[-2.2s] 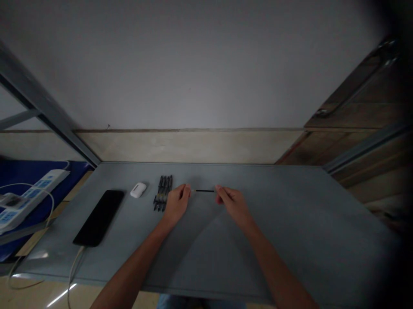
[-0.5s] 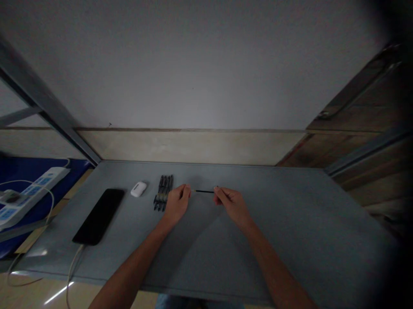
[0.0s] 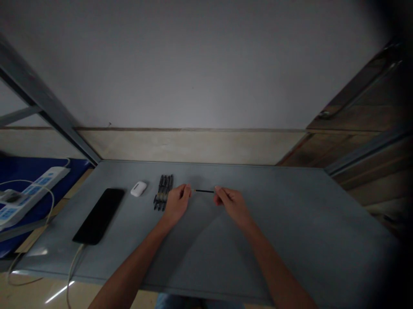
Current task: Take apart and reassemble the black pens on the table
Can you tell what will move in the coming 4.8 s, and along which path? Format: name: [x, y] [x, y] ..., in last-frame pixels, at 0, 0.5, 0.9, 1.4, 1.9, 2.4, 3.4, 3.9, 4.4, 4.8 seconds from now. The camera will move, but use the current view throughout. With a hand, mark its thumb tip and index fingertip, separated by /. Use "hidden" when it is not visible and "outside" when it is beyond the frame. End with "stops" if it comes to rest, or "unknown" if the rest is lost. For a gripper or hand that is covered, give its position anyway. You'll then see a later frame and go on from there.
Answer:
black pen (barrel with clicker): hidden hidden [220, 196] [220, 196] [219, 193] [221, 187] [209, 197] [209, 197] [205, 198] [205, 200]
pen front grip section: [182, 193] [182, 194] [190, 198] [197, 202] [195, 200] [195, 201] [199, 203] hidden hidden hidden
left hand: [189, 185]/[188, 197] [189, 185]/[188, 198] [197, 192]/[194, 199] [204, 200]/[203, 201] [202, 197]/[201, 197] [202, 198]/[201, 199] [204, 205]/[202, 199] [205, 200]/[203, 202] [205, 202]/[203, 202] [207, 205]/[205, 202]
right hand: [216, 187]/[215, 200] [217, 186]/[216, 199] [219, 185]/[217, 193] [207, 196]/[207, 203] [216, 192]/[220, 195] [223, 183]/[220, 185] [207, 198]/[203, 195] [208, 195]/[211, 204] [206, 196]/[212, 208] [207, 196]/[210, 203]

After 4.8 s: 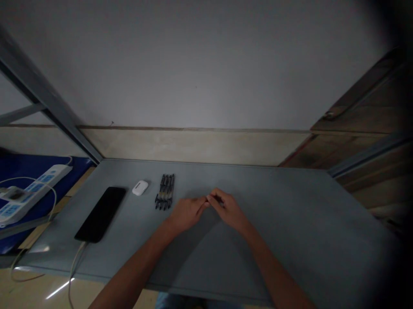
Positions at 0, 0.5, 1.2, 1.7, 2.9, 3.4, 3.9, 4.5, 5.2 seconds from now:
black pen (barrel with clicker): [208, 200] [211, 201] [210, 199] [210, 197] [220, 193] [232, 193] [236, 193] [234, 190] [232, 196]
left hand: [209, 205]/[207, 203] [210, 206]/[210, 202] [208, 204]/[204, 203] [209, 201]/[208, 205] [211, 204]/[210, 207] [207, 198]/[204, 207] [201, 197]/[202, 199] stops
right hand: [209, 196]/[212, 203] [208, 196]/[214, 210] [210, 194]/[214, 209] [210, 194]/[213, 207] [237, 180]/[228, 188] [252, 179]/[245, 194] [259, 180]/[252, 194] [249, 177]/[245, 178] [251, 182]/[248, 196]

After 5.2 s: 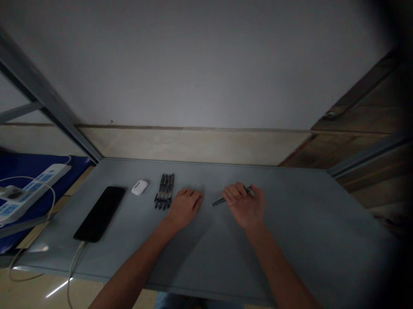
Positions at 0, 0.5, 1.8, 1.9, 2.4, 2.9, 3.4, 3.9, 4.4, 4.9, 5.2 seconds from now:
right hand: [251, 182]/[248, 196] [253, 181]/[248, 195] [257, 181]/[251, 194] [257, 181]/[251, 194] [255, 180]/[250, 193] [257, 180]/[252, 191] stops

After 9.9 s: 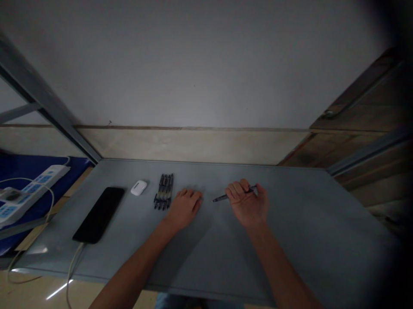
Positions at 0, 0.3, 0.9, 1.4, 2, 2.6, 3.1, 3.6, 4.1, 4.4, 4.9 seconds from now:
black pen (barrel with clicker): [234, 194] [234, 194] [233, 195] [235, 194] [235, 193] [221, 191] [192, 186] [188, 185] [176, 179] stops
left hand: [202, 200]/[202, 198] [202, 201]/[202, 198] [202, 200]/[202, 198] [202, 201]/[202, 198] [203, 200]/[202, 198] [209, 199]/[208, 206] [184, 180]/[186, 181] [190, 189]/[188, 193] [179, 187]/[175, 180] [175, 184]/[168, 175] [177, 186]/[168, 178]
right hand: [257, 182]/[251, 193] [255, 182]/[250, 192] [255, 181]/[251, 192] [258, 180]/[251, 192] [259, 179]/[249, 190] [242, 177]/[231, 185] [207, 195]/[209, 206] [197, 206]/[204, 217] stops

